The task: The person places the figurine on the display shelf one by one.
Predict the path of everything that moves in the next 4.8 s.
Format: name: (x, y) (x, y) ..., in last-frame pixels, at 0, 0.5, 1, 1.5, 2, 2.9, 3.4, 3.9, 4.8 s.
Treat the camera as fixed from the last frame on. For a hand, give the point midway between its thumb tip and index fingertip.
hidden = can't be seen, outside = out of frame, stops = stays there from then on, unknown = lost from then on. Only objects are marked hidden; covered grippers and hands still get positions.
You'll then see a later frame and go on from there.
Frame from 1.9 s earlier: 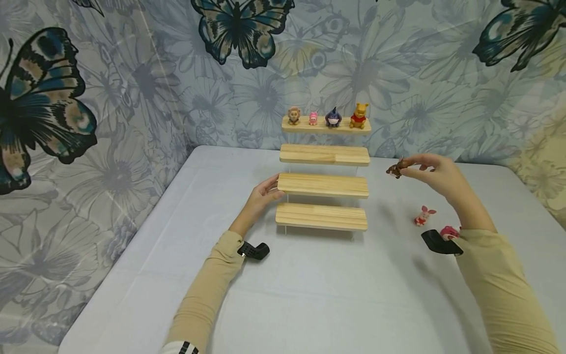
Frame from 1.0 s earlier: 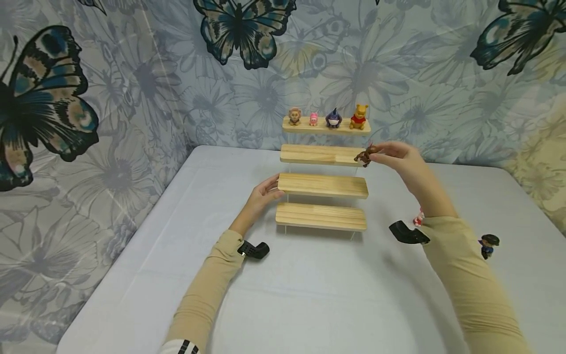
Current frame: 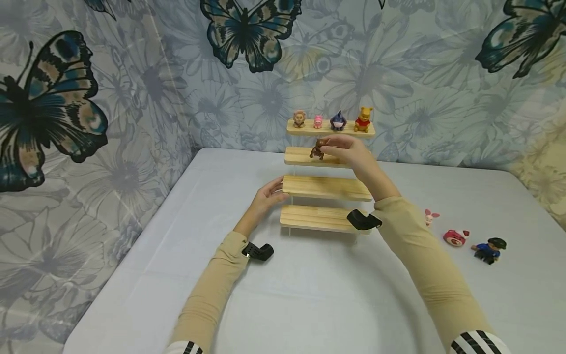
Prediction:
brown reindeer figurine: (317, 150) (305, 148) (299, 151) stops
right hand: (327, 143) (315, 142) (309, 142) (308, 143) (312, 143) (348, 164) (382, 166) (404, 180) (434, 206)

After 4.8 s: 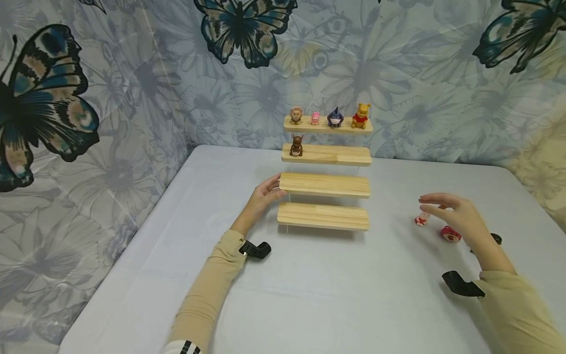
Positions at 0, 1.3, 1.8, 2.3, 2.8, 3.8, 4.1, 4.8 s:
pink Piglet figurine: (422, 218) (422, 217) (424, 218) (420, 207) (410, 191) (388, 161) (376, 155) (336, 149)
right hand: (431, 203) (432, 211) (435, 211) (431, 200) (424, 185) (401, 154) (389, 147) (347, 139)

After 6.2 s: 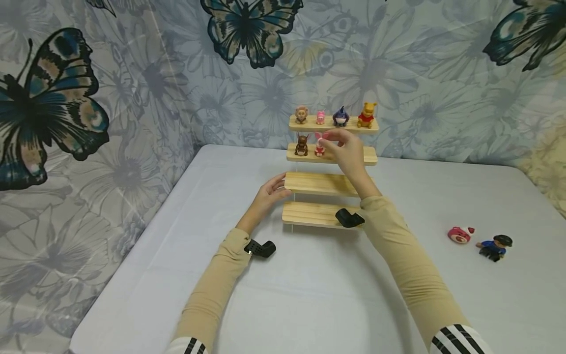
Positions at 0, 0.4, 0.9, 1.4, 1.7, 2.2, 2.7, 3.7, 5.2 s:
right hand: (329, 136) (337, 136) (361, 140) (402, 145) (416, 153) (450, 172) (461, 194) (471, 230) (473, 226)

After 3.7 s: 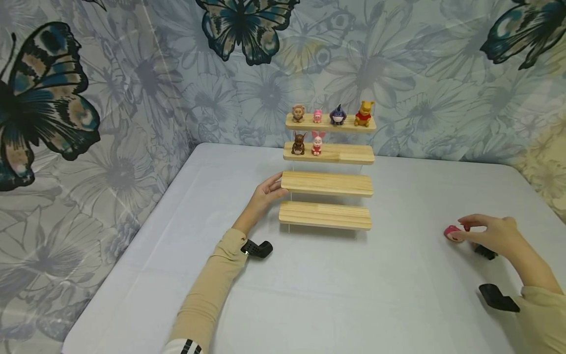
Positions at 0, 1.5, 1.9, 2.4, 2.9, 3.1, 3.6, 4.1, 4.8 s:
round pink bear cake figurine: (454, 233) (452, 227) (452, 222) (449, 212) (441, 198) (435, 194) (422, 185) (407, 174) (379, 157)
right hand: (467, 228) (469, 224) (468, 220) (464, 210) (459, 195) (452, 190) (437, 180) (422, 169) (392, 154)

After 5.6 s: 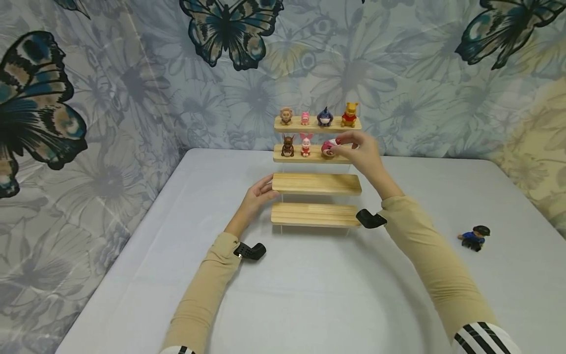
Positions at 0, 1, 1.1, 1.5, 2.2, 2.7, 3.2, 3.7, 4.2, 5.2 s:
blue policeman figurine: (475, 238) (475, 238) (475, 238) (475, 238) (475, 238) (475, 238) (475, 238) (475, 238) (470, 232) (458, 212)
right hand: (342, 143) (337, 141) (338, 140) (366, 141) (401, 166) (429, 180) (473, 207) (497, 229) (494, 228) (478, 215)

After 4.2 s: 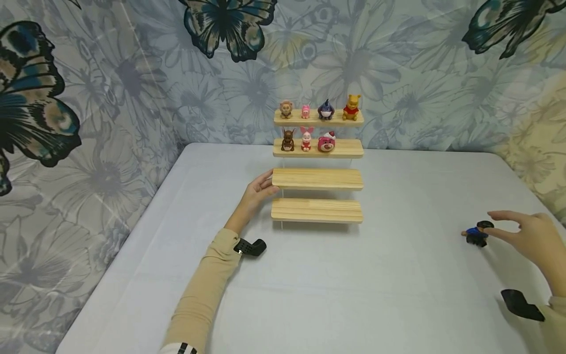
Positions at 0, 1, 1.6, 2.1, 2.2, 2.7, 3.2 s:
blue policeman figurine: (478, 233) (467, 218) (447, 196) (427, 183) (421, 180) (395, 167) hidden
right hand: (499, 224) (483, 211) (463, 189) (443, 173) (436, 170) (408, 154) unknown

